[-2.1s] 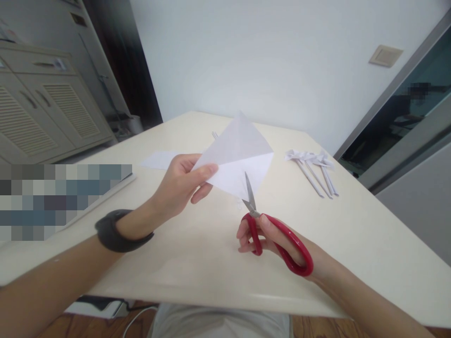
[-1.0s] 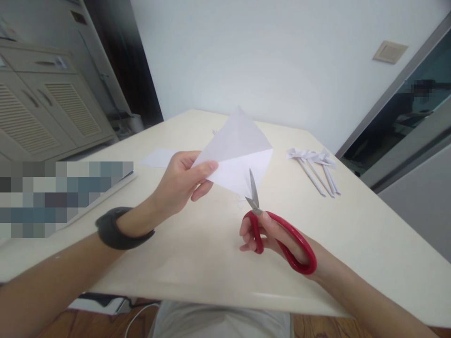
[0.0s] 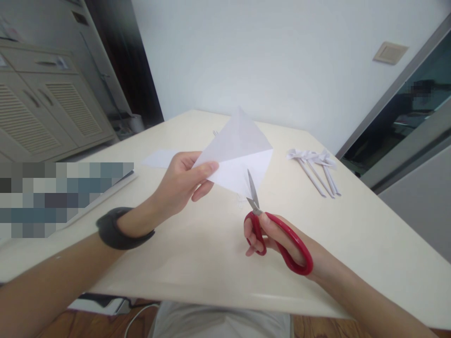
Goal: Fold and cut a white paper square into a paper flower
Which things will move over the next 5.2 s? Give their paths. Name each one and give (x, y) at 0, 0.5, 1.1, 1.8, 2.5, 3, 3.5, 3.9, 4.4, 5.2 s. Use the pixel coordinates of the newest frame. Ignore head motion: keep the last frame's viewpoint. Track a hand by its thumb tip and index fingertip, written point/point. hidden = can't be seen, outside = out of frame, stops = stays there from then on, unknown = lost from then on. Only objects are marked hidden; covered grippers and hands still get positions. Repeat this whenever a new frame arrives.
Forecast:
creased white paper square: (239, 156) (239, 158) (240, 159) (240, 159) (241, 159) (239, 158) (237, 156) (243, 161) (245, 165) (246, 164)
left hand: (219, 168)/(209, 180) (219, 168)/(208, 183) (220, 169)/(212, 185) (220, 168)/(210, 185) (220, 169)/(212, 185) (219, 168)/(210, 184) (219, 167)/(210, 183) (222, 172)/(212, 188) (224, 173)/(213, 191) (225, 175)/(213, 192)
right hand: (265, 215)/(251, 243) (268, 214)/(251, 243) (267, 213)/(251, 239) (260, 217)/(259, 247) (255, 226)/(261, 249) (254, 225)/(262, 249) (262, 217)/(271, 248) (268, 214)/(260, 243) (260, 215)/(272, 244) (261, 214)/(265, 245)

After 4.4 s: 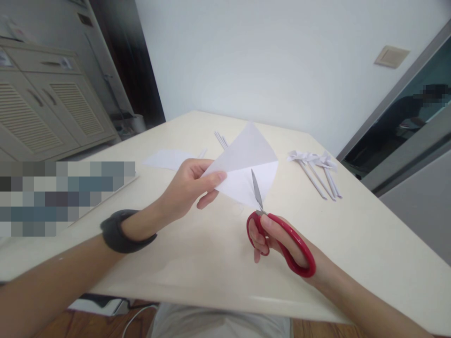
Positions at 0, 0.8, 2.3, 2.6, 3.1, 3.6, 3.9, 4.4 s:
creased white paper square: (247, 167) (248, 166) (252, 173) (252, 172) (254, 178) stops
left hand: (226, 175)/(215, 193) (227, 177)/(215, 194) (232, 183)/(220, 201) (232, 182)/(221, 201) (237, 187)/(224, 205) stops
right hand: (262, 218)/(273, 246) (263, 217)/(266, 248) (262, 217)/(264, 246) (260, 218)/(264, 246) (267, 214)/(263, 245) (264, 215)/(264, 244) (261, 216)/(267, 245) (260, 216)/(257, 242)

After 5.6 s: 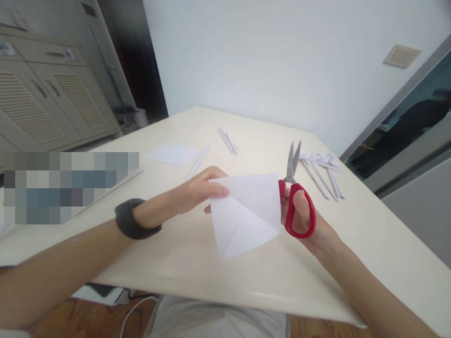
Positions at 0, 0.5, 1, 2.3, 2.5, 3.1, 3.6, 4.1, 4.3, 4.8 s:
creased white paper square: (245, 210) (260, 194) (266, 180) (241, 141) (240, 142) (253, 155) (253, 154) (252, 155) stops
red-handled scissors: (290, 180) (303, 181) (302, 183) (261, 209) (265, 203) (259, 209) stops
left hand: (233, 196)/(215, 208) (253, 195)/(259, 195) (249, 185)/(248, 188) (235, 167)/(227, 189) (233, 167)/(226, 189) (246, 178)/(237, 202) stops
right hand: (288, 191)/(273, 194) (281, 195)/(287, 201) (281, 195)/(281, 198) (260, 219)/(250, 233) (264, 211)/(251, 225) (259, 216)/(247, 236) (262, 214)/(247, 233) (264, 214)/(246, 232) (264, 215)/(247, 233) (257, 215)/(249, 234)

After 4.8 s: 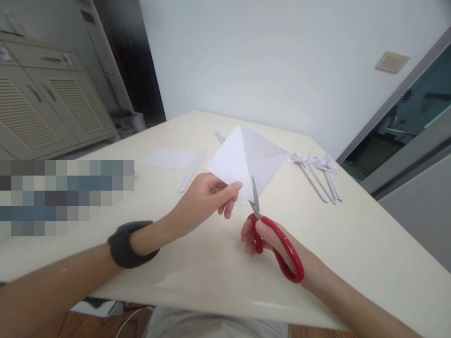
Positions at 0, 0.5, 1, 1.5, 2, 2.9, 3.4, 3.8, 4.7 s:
right hand: (255, 222)/(247, 241) (256, 222)/(243, 239) (262, 218)/(245, 240) (264, 220)/(246, 242) (266, 220)/(247, 240) (264, 221)/(244, 239) (265, 221)/(246, 239) (265, 220)/(246, 240) (267, 218)/(253, 248)

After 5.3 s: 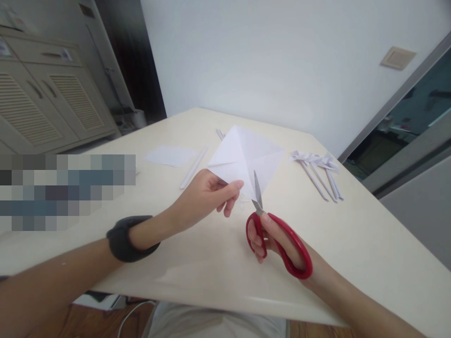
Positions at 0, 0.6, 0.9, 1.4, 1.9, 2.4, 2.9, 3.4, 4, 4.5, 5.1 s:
creased white paper square: (245, 161) (245, 160) (245, 159) (242, 158) (250, 165) (250, 165) (250, 166) (250, 170) (248, 170) (250, 173) (246, 174)
left hand: (243, 185)/(230, 210) (243, 183)/(232, 210) (243, 182)/(232, 209) (243, 184)/(232, 206) (245, 190)/(232, 214) (246, 190)/(233, 214) (246, 190)/(234, 213) (247, 194)/(231, 219) (247, 194)/(232, 220) (248, 198)/(232, 223) (246, 199)/(228, 225)
right hand: (268, 215)/(254, 242) (262, 215)/(255, 245) (261, 216)/(257, 248) (262, 217)/(257, 247) (263, 217)/(262, 249) (263, 218)/(261, 248) (262, 218)/(257, 248) (265, 215)/(259, 247) (260, 217)/(254, 244) (265, 218)/(260, 249) (254, 219)/(266, 247)

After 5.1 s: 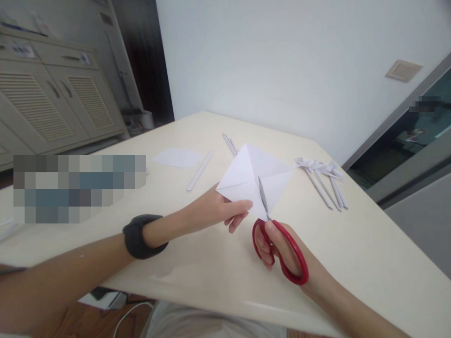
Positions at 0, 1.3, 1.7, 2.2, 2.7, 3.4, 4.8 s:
creased white paper square: (255, 179) (253, 182) (254, 181) (255, 185) (254, 186) (255, 188) (237, 165)
red-handled scissors: (268, 219) (266, 222) (266, 222) (267, 220) (266, 223) (266, 221) (270, 208)
left hand: (253, 204)/(236, 228) (254, 199)/(236, 223) (254, 199)/(237, 222) (257, 203)/(240, 229) (257, 202)/(241, 228) (257, 205)/(239, 231) (239, 181)/(239, 191)
right hand: (262, 224)/(272, 252) (259, 228)/(260, 253) (257, 229)/(267, 254) (262, 224)/(262, 251) (261, 225)/(269, 252) (263, 223)/(270, 252) (280, 212)/(264, 233)

